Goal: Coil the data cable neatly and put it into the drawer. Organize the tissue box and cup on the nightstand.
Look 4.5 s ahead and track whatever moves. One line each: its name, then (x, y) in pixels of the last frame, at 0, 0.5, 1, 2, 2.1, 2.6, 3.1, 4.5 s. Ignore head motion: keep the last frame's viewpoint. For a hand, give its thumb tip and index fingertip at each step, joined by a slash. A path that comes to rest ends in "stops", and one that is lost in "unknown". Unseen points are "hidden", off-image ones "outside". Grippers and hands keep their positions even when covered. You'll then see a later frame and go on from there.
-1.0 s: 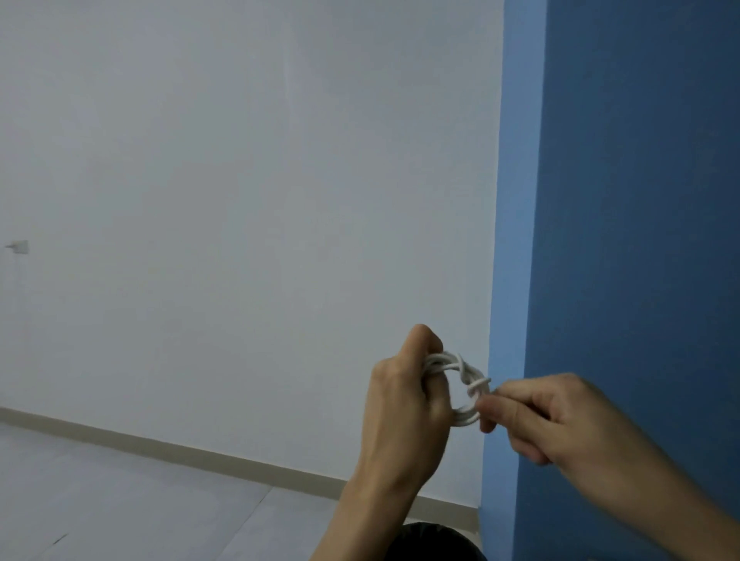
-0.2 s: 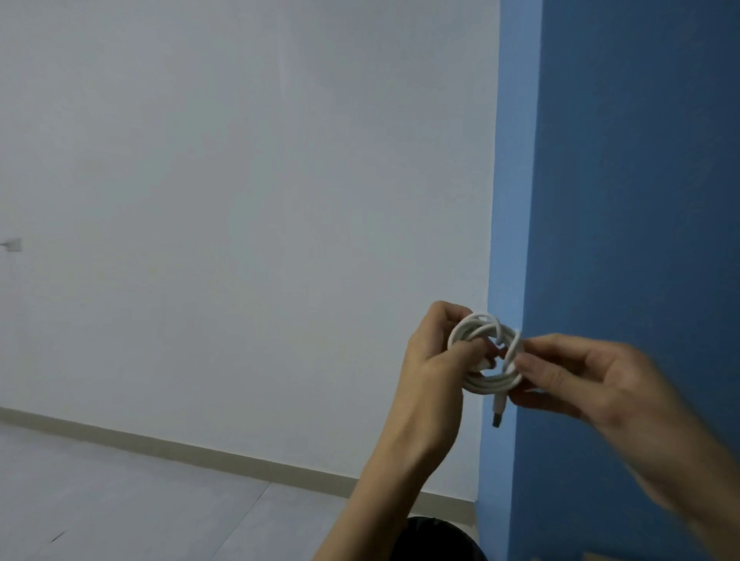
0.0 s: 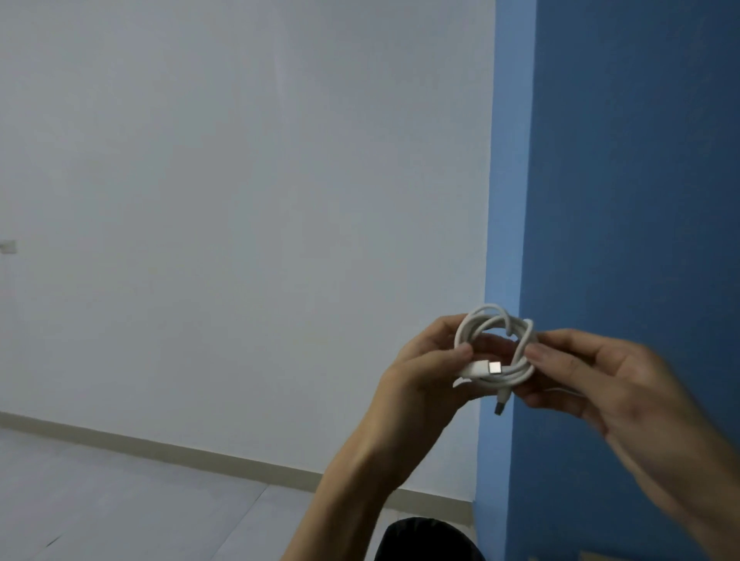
coiled white data cable: (495, 347) (508, 347) (512, 357) outside outside outside outside outside
left hand: (476, 353)/(504, 333) (502, 392)/(522, 330) (504, 367)/(521, 332) outside outside outside outside outside
right hand: (554, 377)/(496, 350) (563, 374)/(515, 341) (579, 386)/(528, 344) outside outside outside outside outside

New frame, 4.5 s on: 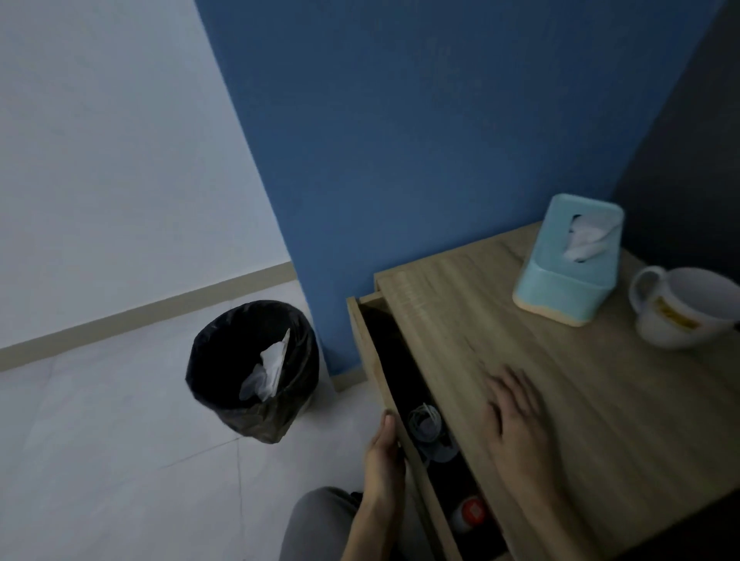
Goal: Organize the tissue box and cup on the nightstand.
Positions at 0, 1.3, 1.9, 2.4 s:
light blue tissue box: (570, 259) (570, 259) (584, 258) (600, 239)
white mug with yellow label: (687, 308) (687, 308) (720, 305) (737, 311)
left hand: (396, 416)/(414, 409) (476, 328)/(445, 284) (568, 283)/(603, 244) (639, 270)/(634, 236)
right hand: (492, 402)/(490, 388) (612, 377)/(637, 353) (657, 323)/(733, 315) (668, 327)/outside

